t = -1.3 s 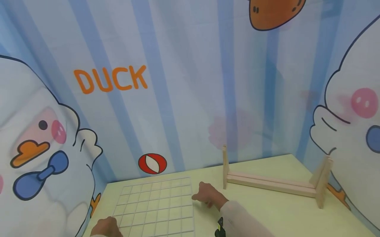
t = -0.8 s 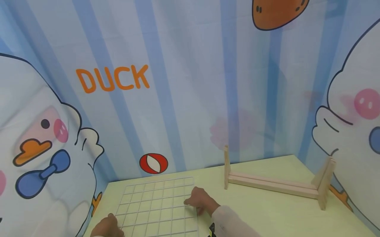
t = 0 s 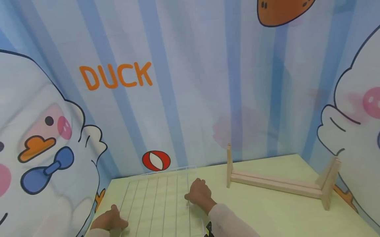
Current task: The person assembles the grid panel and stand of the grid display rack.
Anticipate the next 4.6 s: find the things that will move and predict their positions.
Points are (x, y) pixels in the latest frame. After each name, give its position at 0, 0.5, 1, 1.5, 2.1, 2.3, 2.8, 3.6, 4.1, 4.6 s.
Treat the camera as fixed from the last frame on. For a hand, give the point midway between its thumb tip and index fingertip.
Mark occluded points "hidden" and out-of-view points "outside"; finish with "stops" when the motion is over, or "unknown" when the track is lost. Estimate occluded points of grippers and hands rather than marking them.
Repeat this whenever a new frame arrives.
white wire grid panel: (157, 203) (154, 186) (156, 166) (157, 151) (157, 144) (157, 143) (156, 143) (157, 146) (156, 148) (154, 151)
left hand: (124, 209) (124, 192) (126, 175) (127, 161) (128, 154) (132, 149) (162, 137) (167, 134) (166, 136) (164, 138)
right hand: (192, 186) (190, 167) (193, 148) (196, 132) (197, 126) (198, 125) (197, 125) (198, 128) (204, 129) (233, 132)

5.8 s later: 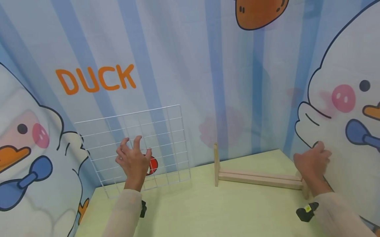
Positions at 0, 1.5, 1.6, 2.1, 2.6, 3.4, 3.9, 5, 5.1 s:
white wire grid panel: (138, 156) (139, 157) (139, 157) (141, 157) (143, 155) (143, 153) (151, 138) (187, 110) (187, 111)
wooden rack stand: (261, 179) (244, 175) (240, 175) (226, 175) (214, 177) (200, 181) stops
left hand: (148, 141) (149, 143) (149, 143) (151, 142) (152, 141) (153, 139) (160, 126) (191, 102) (192, 102)
right hand: (300, 148) (281, 147) (277, 146) (259, 142) (247, 142) (231, 144) stops

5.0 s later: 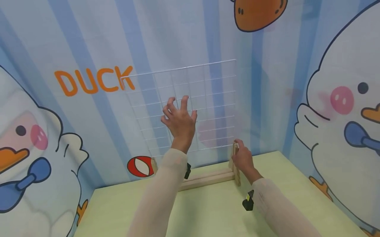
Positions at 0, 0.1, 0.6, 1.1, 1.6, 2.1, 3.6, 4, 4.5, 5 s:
white wire grid panel: (185, 112) (186, 112) (184, 115) (186, 122) (189, 128) (190, 134) (191, 136) stops
left hand: (190, 103) (191, 103) (192, 105) (193, 110) (195, 116) (196, 121) (196, 124) (184, 125) (153, 128) (154, 128)
right hand: (231, 145) (231, 145) (232, 145) (231, 145) (232, 145) (232, 145) (225, 118) stops

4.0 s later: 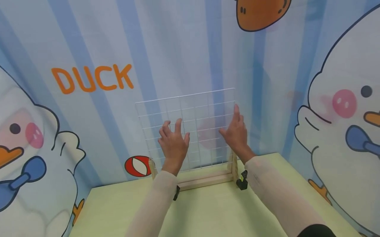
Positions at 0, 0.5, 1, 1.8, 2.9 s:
white wire grid panel: (189, 136) (189, 137) (191, 138) (192, 144) (193, 151)
left hand: (184, 125) (152, 127) (153, 128) (154, 133) (156, 141)
right hand: (225, 117) (224, 117) (225, 118) (225, 123) (224, 132)

